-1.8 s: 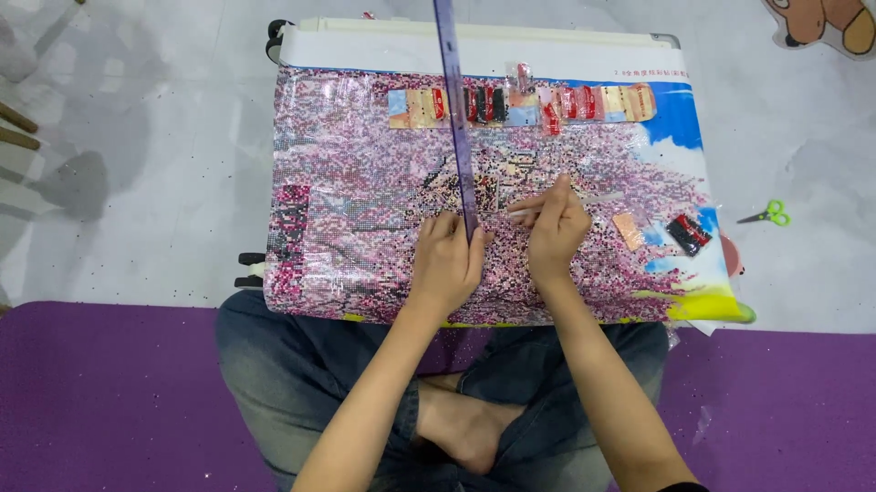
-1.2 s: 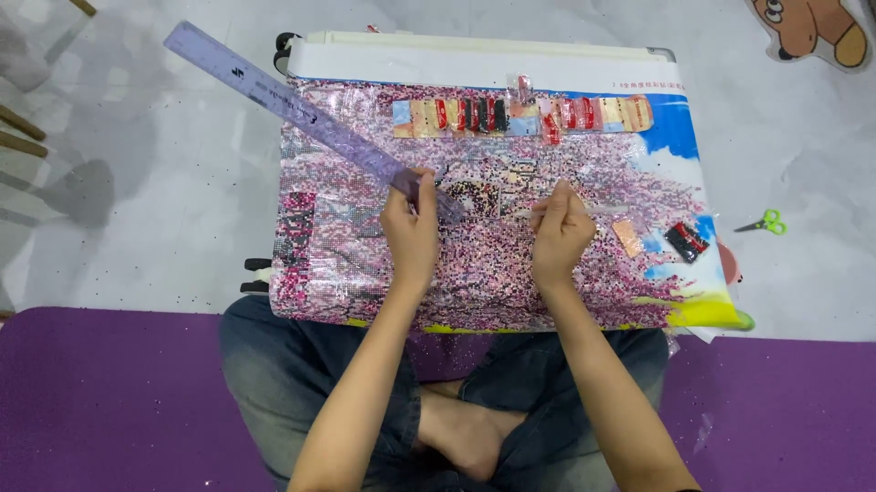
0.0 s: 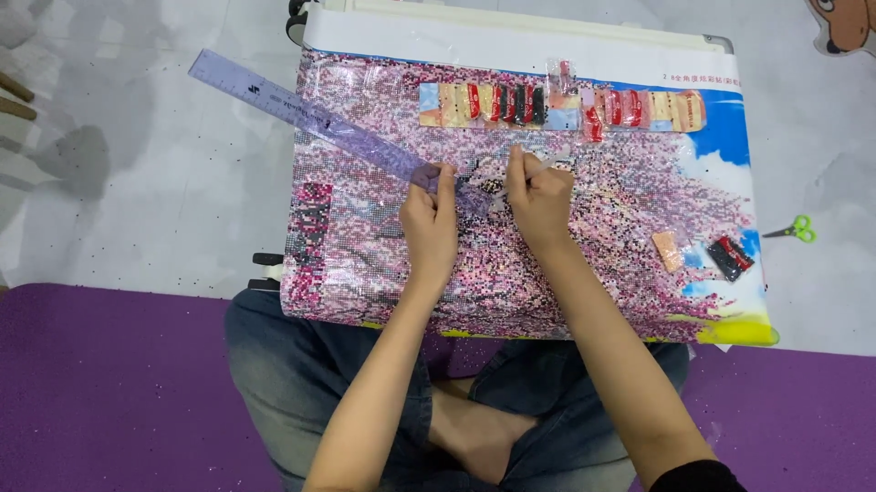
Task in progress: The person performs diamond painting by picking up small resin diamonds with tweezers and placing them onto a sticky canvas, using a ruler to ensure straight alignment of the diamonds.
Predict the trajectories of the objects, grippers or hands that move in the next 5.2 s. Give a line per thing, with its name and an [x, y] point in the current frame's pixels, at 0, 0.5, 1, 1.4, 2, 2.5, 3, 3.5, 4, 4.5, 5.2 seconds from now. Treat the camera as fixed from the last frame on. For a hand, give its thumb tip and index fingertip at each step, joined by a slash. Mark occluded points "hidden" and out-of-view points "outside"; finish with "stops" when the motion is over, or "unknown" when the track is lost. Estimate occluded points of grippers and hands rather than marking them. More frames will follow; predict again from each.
translucent purple ruler: [337, 133] [333, 130] [379, 118] [398, 118] [405, 125] [405, 127] [382, 135] [380, 136] [378, 133] [374, 133] [405, 121]
white diamond applicator pen: [545, 175] [579, 173] [579, 207] [563, 213] [564, 213] [557, 214] [584, 219] [557, 161] [547, 164] [570, 195] [522, 223]
left hand: [442, 173]/[451, 179] [441, 172]/[451, 180] [489, 209]/[491, 214] [486, 220]/[489, 222] [485, 219]/[485, 221] stops
right hand: [512, 149]/[511, 193] [566, 147]/[540, 178] [551, 191]/[532, 231] [527, 199]/[517, 238] [532, 201]/[516, 240] [523, 206]/[514, 239] [523, 184]/[518, 222] [528, 139]/[517, 182] [510, 144]/[510, 183] [558, 169]/[533, 211] [501, 212]/[504, 236]

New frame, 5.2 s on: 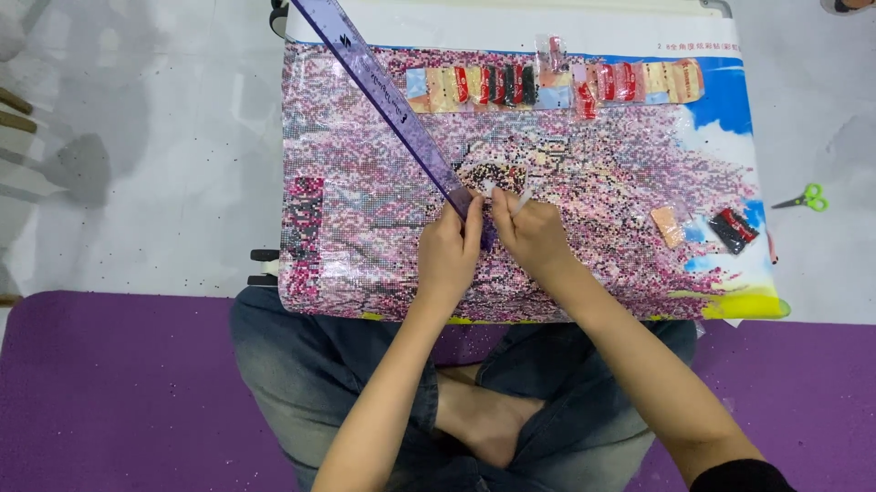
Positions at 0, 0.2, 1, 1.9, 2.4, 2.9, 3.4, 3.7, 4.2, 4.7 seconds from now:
translucent purple ruler: [391, 109] [391, 110] [585, 332] [512, 381] [530, 369] [571, 360] [567, 364] [557, 365] [696, 294] [715, 236]
white diamond applicator pen: [517, 206] [549, 179] [625, 386] [553, 394] [572, 385] [611, 384] [607, 388] [602, 391] [695, 412] hidden
left hand: [474, 200]/[480, 206] [474, 199]/[480, 203] [588, 430]/[590, 448] [441, 305]/[432, 269] [372, 296]/[351, 266] [307, 232]/[291, 233] [309, 221]/[294, 253] [311, 227]/[293, 258] [292, 155]/[286, 159] [284, 140]/[286, 147]
right hand: [495, 196]/[500, 221] [517, 173]/[510, 217] [616, 368]/[573, 338] [522, 371]/[493, 371] [544, 360]/[512, 348] [583, 353]/[557, 338] [583, 354]/[546, 338] [572, 361]/[538, 345] [694, 345]/[663, 340] [736, 278]/[727, 269]

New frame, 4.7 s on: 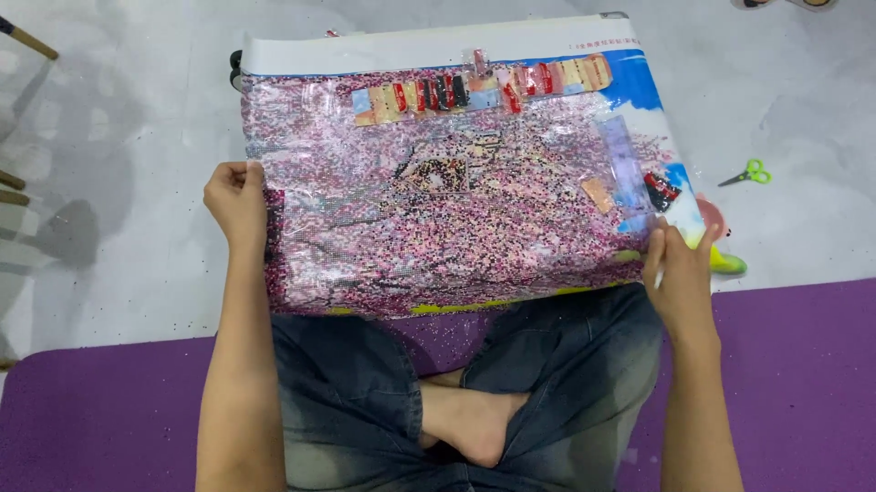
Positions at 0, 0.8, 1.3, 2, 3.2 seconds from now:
translucent purple ruler: [635, 202] [646, 210] [484, 354] [483, 337] [538, 288]
white diamond applicator pen: hidden hidden [520, 373] [518, 363] [570, 329]
left hand: [254, 164]/[256, 171] [294, 189]/[270, 167] [410, 259]/[407, 234] stops
right hand: [658, 235]/[653, 231] [648, 260]/[638, 272] [492, 344]/[475, 363] [491, 326]/[468, 340] [555, 298]/[522, 303]

